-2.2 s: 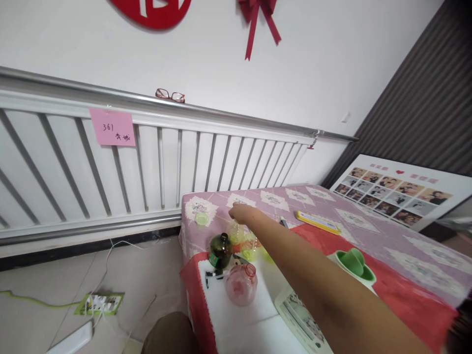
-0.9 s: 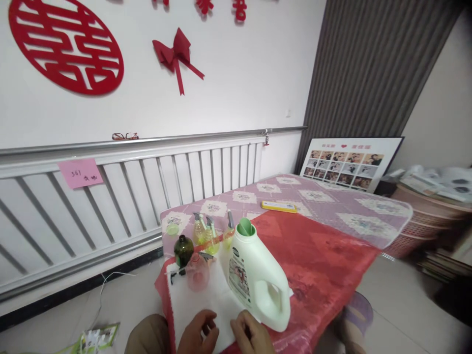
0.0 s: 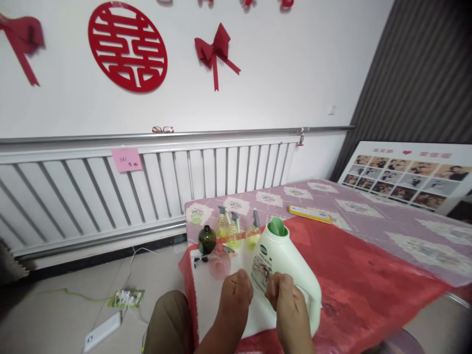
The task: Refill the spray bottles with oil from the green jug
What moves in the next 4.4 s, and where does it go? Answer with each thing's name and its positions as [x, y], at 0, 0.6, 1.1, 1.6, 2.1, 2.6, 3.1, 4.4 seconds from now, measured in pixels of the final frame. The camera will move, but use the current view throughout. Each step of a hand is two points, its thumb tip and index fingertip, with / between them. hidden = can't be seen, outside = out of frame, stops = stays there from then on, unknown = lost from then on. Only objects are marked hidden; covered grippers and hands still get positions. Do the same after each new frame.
light green jug: [284, 270] [284, 270] [284, 270] [282, 276] [282, 275] [283, 273] [314, 284] [326, 305]
pink translucent bottle: [219, 263] [219, 263] [219, 260] [220, 261] [237, 283] stops
left hand: [242, 266]/[246, 296] [232, 259]/[233, 285] [223, 266]/[209, 245] [224, 269]/[211, 246] [241, 298]/[228, 264] [242, 303]/[226, 267] stops
right hand: [282, 270]/[275, 298] [271, 269]/[265, 294] [330, 290]/[329, 295] [299, 289]/[306, 284] [296, 292]/[302, 288] [296, 278]/[298, 276] [317, 268]/[319, 267] [298, 266]/[316, 266]

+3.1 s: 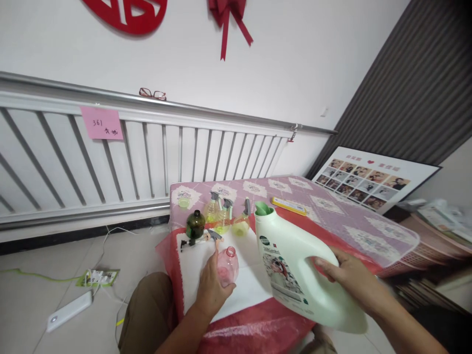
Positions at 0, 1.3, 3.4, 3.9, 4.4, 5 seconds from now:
light green jug: [302, 270] [309, 289] hidden [308, 279] stops
right hand: [311, 257]/[309, 255] [296, 256]/[310, 256] unknown

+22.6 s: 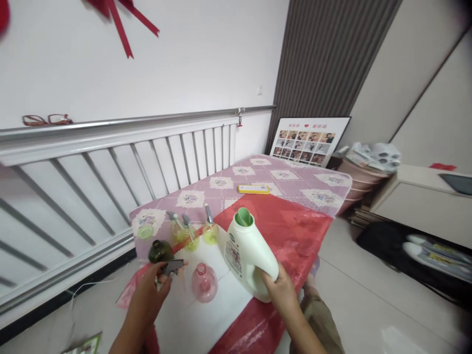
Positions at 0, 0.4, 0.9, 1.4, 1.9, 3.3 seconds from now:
pink translucent bottle: [204, 283] [204, 283] [204, 283] [204, 283] [201, 274] [201, 275]
grey and peach trigger spray head: [182, 268] [178, 278] [210, 282] [239, 246] [208, 235] [206, 261]
right hand: [263, 268]/[261, 261] [276, 279]/[281, 267] [195, 298]/[202, 284] [217, 245]/[221, 242] [193, 240]/[200, 238] [198, 270]/[195, 262]

